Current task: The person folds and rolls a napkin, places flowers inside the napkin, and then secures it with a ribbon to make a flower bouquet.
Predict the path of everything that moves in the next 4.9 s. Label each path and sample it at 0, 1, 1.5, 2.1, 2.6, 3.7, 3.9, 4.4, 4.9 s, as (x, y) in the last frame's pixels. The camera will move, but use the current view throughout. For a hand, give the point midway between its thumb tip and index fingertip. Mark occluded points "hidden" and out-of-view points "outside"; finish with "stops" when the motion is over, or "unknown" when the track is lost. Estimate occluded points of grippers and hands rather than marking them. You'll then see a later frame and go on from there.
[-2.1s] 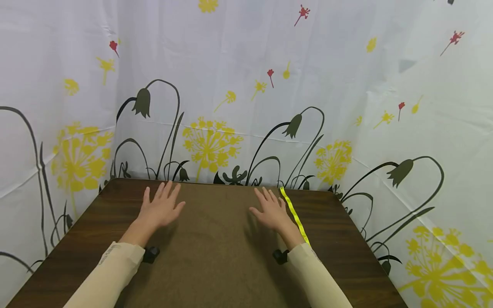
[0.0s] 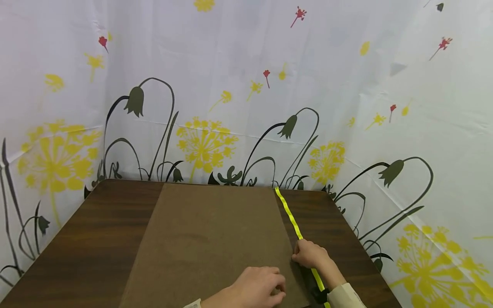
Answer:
brown cloth napkin: (217, 246) (218, 245) (219, 246) (217, 246) (217, 245) (212, 241) (212, 241) (210, 238) (208, 235)
left hand: (274, 295) outside outside (275, 294) (267, 281) (246, 272) (241, 270) (229, 263) (213, 260)
right hand: (286, 257) (285, 253) (286, 268) (279, 263) (273, 259) (261, 239) (258, 235) (250, 228) (243, 216)

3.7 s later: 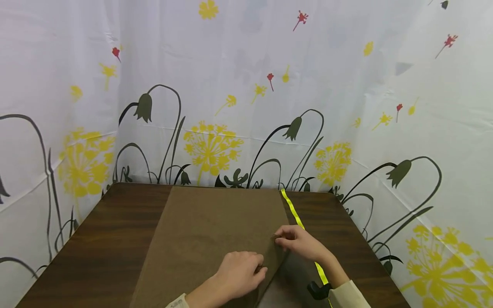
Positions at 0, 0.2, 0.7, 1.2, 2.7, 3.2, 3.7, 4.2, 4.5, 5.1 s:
brown cloth napkin: (217, 241) (216, 241) (215, 238) (213, 235) (210, 239) (207, 235) (203, 234) (195, 235) (189, 233) (187, 231)
left hand: (251, 272) (245, 270) (234, 263) (219, 260) (191, 251) (182, 245) (173, 238) (163, 230) (158, 227) (151, 220)
right hand: (266, 240) (263, 236) (255, 229) (248, 217) (218, 196) (210, 197) (203, 193) (194, 188) (188, 187) (182, 183)

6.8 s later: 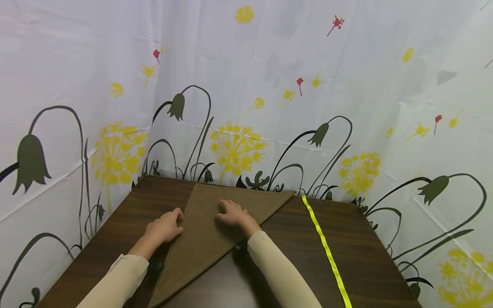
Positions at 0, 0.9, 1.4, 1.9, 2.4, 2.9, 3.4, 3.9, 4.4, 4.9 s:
left hand: (175, 223) (165, 276) (168, 282) (164, 285) (162, 272) (162, 271) (158, 279) (150, 302) outside outside

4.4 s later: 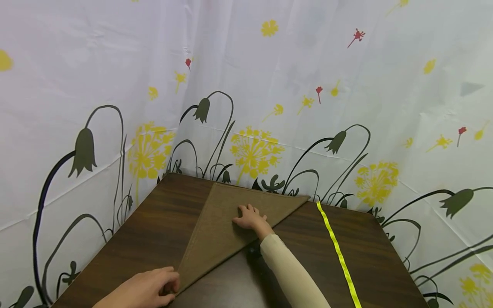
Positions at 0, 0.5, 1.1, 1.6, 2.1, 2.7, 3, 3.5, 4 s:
left hand: (167, 294) (167, 295) (169, 293) (173, 290) (175, 291) (173, 293) (174, 292) (178, 287) (181, 285)

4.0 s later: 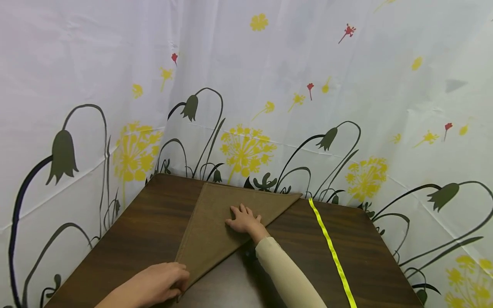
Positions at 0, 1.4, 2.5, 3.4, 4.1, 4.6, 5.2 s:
left hand: (173, 292) (172, 293) (176, 290) (176, 287) (176, 284) (177, 282) (177, 278)
right hand: (220, 212) (220, 211) (214, 215) (179, 281) (174, 290) (183, 287) (177, 285)

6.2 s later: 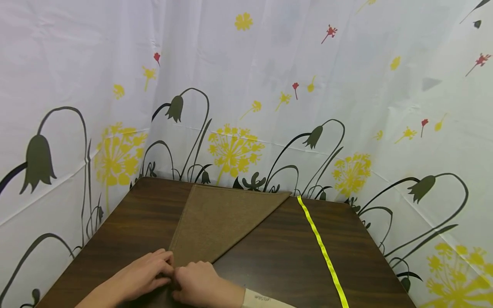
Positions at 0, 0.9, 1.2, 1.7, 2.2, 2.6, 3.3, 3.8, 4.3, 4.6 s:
left hand: (166, 282) (171, 277) (170, 278) (170, 275) (171, 276) (174, 276) (174, 269) stops
right hand: (172, 288) (176, 286) (174, 284) (179, 284) (180, 281) (180, 276) (183, 280) stops

